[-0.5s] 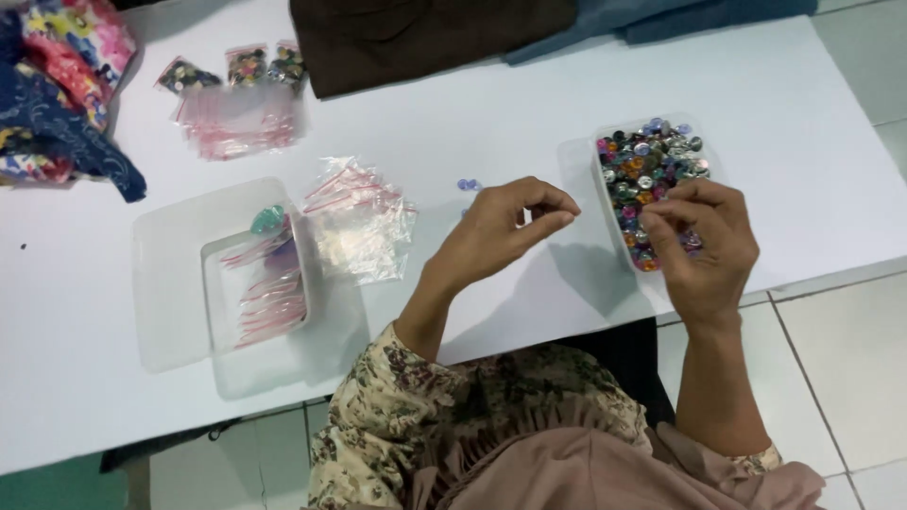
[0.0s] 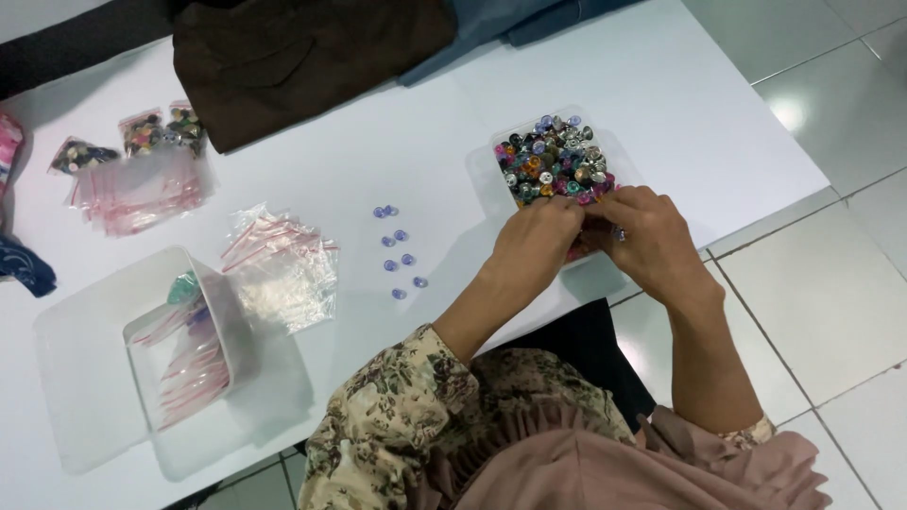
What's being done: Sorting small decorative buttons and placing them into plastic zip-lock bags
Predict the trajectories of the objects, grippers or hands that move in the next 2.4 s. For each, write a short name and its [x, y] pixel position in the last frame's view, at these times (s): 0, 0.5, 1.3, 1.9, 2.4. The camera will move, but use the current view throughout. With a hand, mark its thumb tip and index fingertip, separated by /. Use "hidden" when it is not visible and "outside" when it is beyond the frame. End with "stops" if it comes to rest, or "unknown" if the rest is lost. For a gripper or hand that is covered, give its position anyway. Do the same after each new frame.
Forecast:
small lavender button: hidden [601, 182] [617, 196] [379, 185] [362, 199]
left hand: [561, 229]/[572, 227] [559, 193]/[566, 189] [578, 210]/[580, 204] [354, 206]/[350, 194] [357, 206]/[357, 194]
right hand: [596, 230]/[589, 213] [603, 184]/[606, 177] [617, 204]/[617, 192] [380, 194]/[364, 178] [373, 203]/[352, 176]

